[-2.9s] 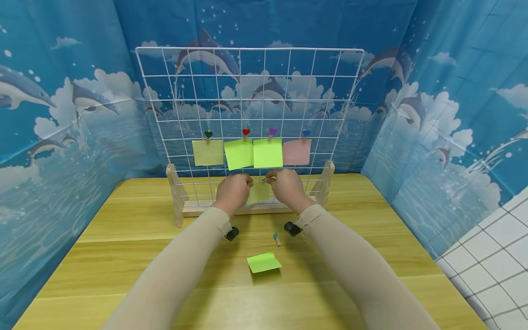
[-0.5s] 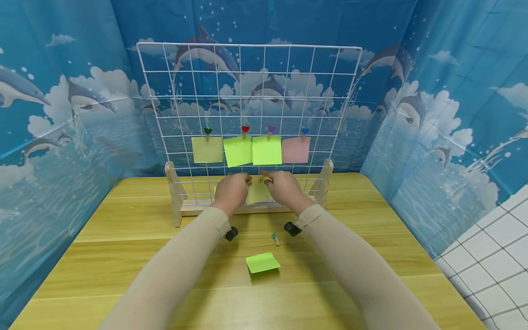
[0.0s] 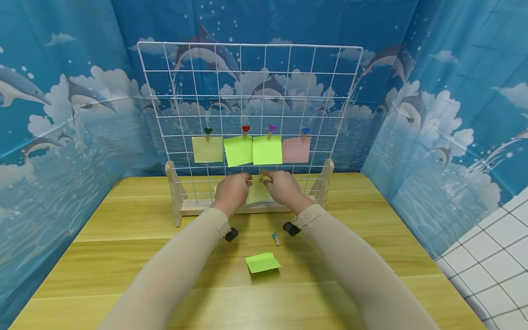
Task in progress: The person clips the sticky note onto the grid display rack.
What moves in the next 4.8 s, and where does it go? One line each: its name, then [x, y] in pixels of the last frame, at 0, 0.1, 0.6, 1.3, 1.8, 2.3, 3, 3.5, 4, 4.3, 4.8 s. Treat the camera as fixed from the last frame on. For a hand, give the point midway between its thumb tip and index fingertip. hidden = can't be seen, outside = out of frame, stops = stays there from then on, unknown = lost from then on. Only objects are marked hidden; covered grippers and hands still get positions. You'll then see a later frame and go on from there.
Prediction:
left hand: [260, 182] [260, 182] [259, 180] [258, 182] [260, 191] [256, 201] [252, 212] [252, 219] [254, 230] [255, 237] [258, 244]
right hand: [268, 176] [268, 176] [268, 175] [269, 176] [272, 179] [276, 185] [285, 198] [287, 207] [287, 217] [286, 223] [286, 233]

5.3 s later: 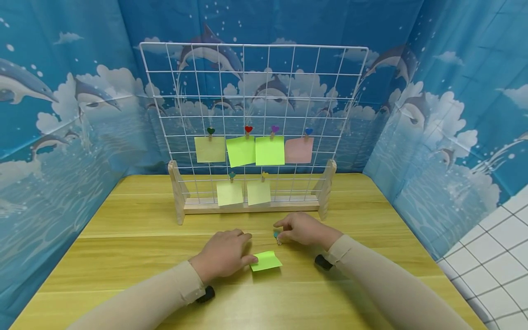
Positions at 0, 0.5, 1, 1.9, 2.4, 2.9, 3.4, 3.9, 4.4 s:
wooden clip with light blue heart: [277, 237] [277, 238] [277, 237] [276, 237] [277, 237] [279, 235] [281, 234] [284, 233] [290, 232]
left hand: [262, 248] [262, 255] [261, 261] [261, 265] [260, 266] [261, 266] stops
right hand: [285, 235] [283, 233] [282, 234] [283, 236] [282, 236] [286, 238] [288, 236] [291, 233] [296, 231]

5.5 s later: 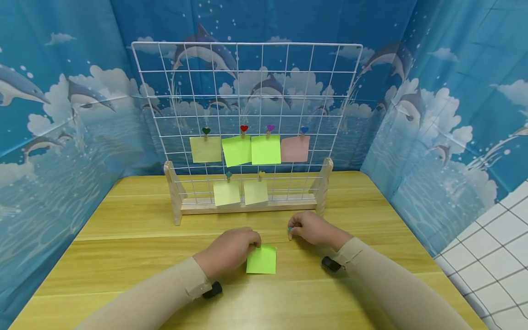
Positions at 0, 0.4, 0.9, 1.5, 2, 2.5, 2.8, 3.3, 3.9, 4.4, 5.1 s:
bright green sticky note: [262, 259] [262, 240] [266, 214] [270, 199] [273, 195] [276, 194] [278, 193] [280, 191] stops
left hand: [264, 247] [265, 229] [268, 206] [272, 191] [275, 187] [278, 185] [280, 181] stops

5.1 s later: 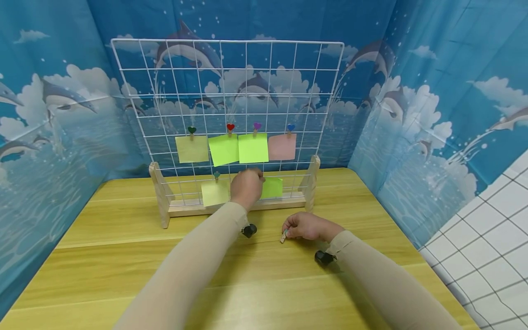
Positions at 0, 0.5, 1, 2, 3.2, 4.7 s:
wooden clip with light blue heart: [284, 237] [283, 203] [283, 182] [278, 176] stops
right hand: [294, 235] [292, 203] [287, 180] [285, 175] stops

